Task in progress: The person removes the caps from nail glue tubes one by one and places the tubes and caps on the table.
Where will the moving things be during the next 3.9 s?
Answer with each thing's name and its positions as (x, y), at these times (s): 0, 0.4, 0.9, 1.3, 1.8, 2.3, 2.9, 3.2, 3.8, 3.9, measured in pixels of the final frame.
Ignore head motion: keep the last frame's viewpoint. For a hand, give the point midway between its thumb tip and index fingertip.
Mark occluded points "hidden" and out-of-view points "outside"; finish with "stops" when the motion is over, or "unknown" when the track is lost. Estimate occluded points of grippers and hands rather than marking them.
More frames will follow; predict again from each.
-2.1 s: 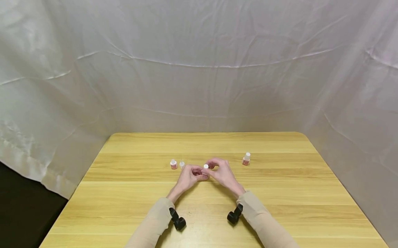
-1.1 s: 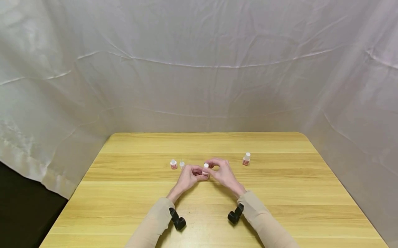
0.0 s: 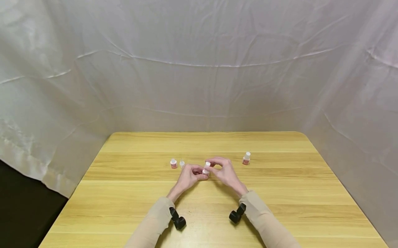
white nail glue cap with brush: (208, 164) (208, 164) (210, 163) (212, 161) (216, 159) (218, 157) (221, 159) stops
right hand: (207, 166) (208, 165) (210, 163) (212, 161) (216, 159) (220, 157) (222, 158) (221, 160) stops

